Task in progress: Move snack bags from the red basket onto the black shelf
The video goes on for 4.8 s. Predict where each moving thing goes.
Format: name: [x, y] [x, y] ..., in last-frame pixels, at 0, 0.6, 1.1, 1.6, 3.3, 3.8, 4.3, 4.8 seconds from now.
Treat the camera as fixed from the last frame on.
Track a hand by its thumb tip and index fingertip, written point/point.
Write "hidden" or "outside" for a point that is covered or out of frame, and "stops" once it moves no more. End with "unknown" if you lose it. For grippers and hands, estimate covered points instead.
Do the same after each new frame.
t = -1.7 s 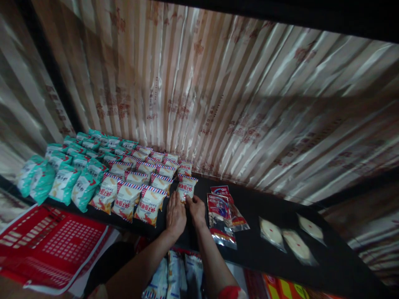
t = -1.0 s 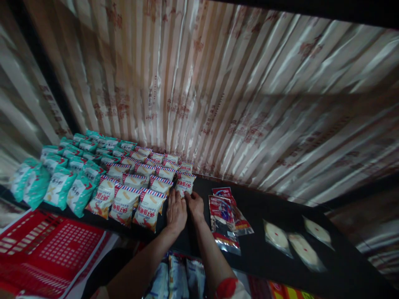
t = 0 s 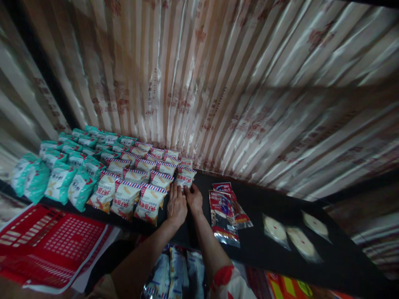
white snack bag with striped edges: hidden hidden hidden [176, 263] [170, 269] [171, 281] [167, 283] [163, 291]
left hand: [182, 196]/[180, 187] [184, 213]/[186, 204] [185, 245]/[190, 237] [181, 285]/[187, 271] [168, 290]/[170, 265] outside/[173, 269] [165, 298]/[170, 268] [165, 297]/[167, 281]
right hand: [186, 186]/[188, 184] [190, 203]/[189, 199] [192, 233]/[186, 224] [189, 271]/[185, 260] unknown

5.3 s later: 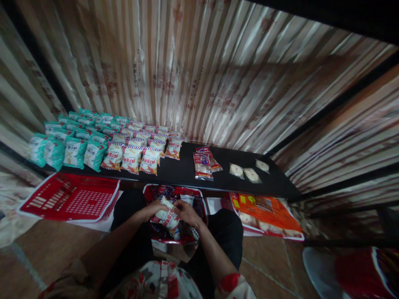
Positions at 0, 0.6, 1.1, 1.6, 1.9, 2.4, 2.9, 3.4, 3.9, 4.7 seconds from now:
white snack bag with striped edges: [168, 214] [169, 212] [176, 203] [178, 190] [177, 184] [175, 177] [177, 170] [176, 162] [175, 158] [175, 154]
left hand: [167, 210]/[169, 209] [172, 207]/[173, 208] [174, 195]/[175, 196] [176, 183]/[176, 187] [175, 178]/[174, 183] [171, 170]/[171, 175] [171, 166]/[172, 170] [170, 165]/[169, 161] [169, 161]/[167, 157] [170, 165]/[170, 154]
right hand: [173, 209]/[172, 209] [177, 209]/[172, 210] [182, 202]/[178, 204] [184, 191]/[180, 193] [184, 184]/[179, 187] [181, 176]/[177, 177] [179, 172]/[178, 172] [178, 165]/[178, 165] [177, 161]/[176, 161] [177, 156]/[176, 157]

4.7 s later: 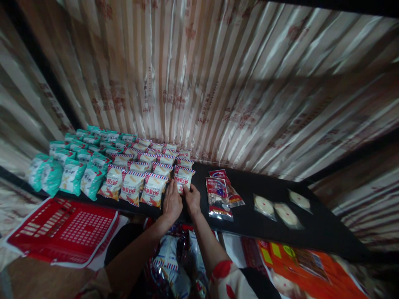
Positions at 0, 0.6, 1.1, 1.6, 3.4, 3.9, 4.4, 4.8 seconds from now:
white snack bag with striped edges: [170, 264] [170, 264] [170, 264] [170, 264] [170, 254] stops
left hand: [176, 195]/[176, 181] [174, 194]/[177, 179] [175, 195]/[177, 180] [176, 199]/[178, 185] [171, 262]/[169, 245] [173, 277]/[172, 247] [168, 268]/[171, 246] [170, 263]/[173, 246]

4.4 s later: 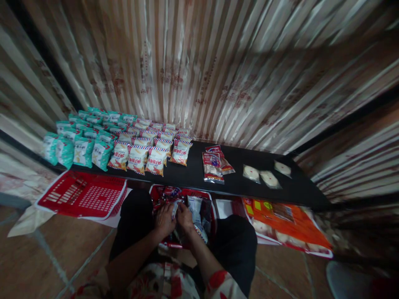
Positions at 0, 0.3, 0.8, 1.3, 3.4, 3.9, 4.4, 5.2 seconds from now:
white snack bag with striped edges: [175, 211] [174, 212] [175, 214] [173, 218] [178, 197] [181, 184] [185, 170] [181, 160]
left hand: [172, 218]/[174, 205] [174, 215]/[176, 205] [174, 212]/[179, 209] [174, 210]/[176, 210] [174, 192]/[174, 196] [176, 181]/[175, 185] [178, 175]/[177, 170] [176, 180]/[175, 167]
right hand: [179, 209]/[176, 203] [180, 215]/[175, 204] [175, 216]/[172, 205] [175, 217]/[171, 211] [188, 198]/[179, 200] [182, 191]/[181, 188] [187, 176]/[186, 175] [183, 168]/[184, 165]

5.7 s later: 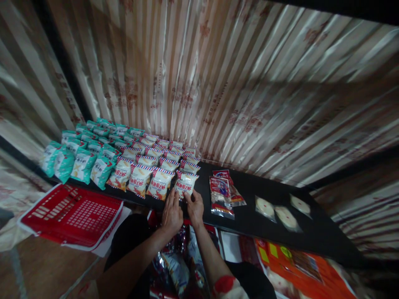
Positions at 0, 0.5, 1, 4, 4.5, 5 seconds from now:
white snack bag with striped edges: [177, 271] [177, 271] [177, 271] [180, 269] [180, 268] [179, 262]
right hand: [186, 193]/[188, 189] [186, 193]/[188, 188] [186, 191]/[187, 187] [188, 255]/[195, 252] [185, 252]/[192, 246] [188, 253]/[189, 243]

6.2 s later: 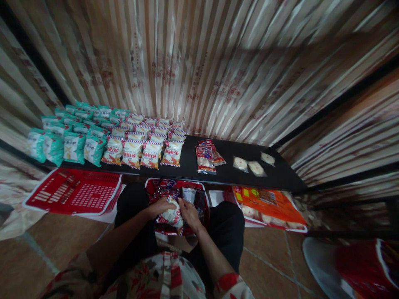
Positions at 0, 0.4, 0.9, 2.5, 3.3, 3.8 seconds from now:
white snack bag with striped edges: [171, 214] [173, 216] [176, 211] [176, 191] [176, 177] [178, 163]
left hand: [175, 208]/[177, 209] [178, 204]/[177, 208] [176, 198]/[176, 201] [176, 194]/[173, 186] [174, 183]/[170, 174] [172, 168]/[170, 161]
right hand: [180, 199]/[177, 207] [179, 202]/[176, 213] [183, 198]/[177, 208] [186, 191]/[178, 194] [177, 183]/[177, 181] [177, 169]/[178, 167]

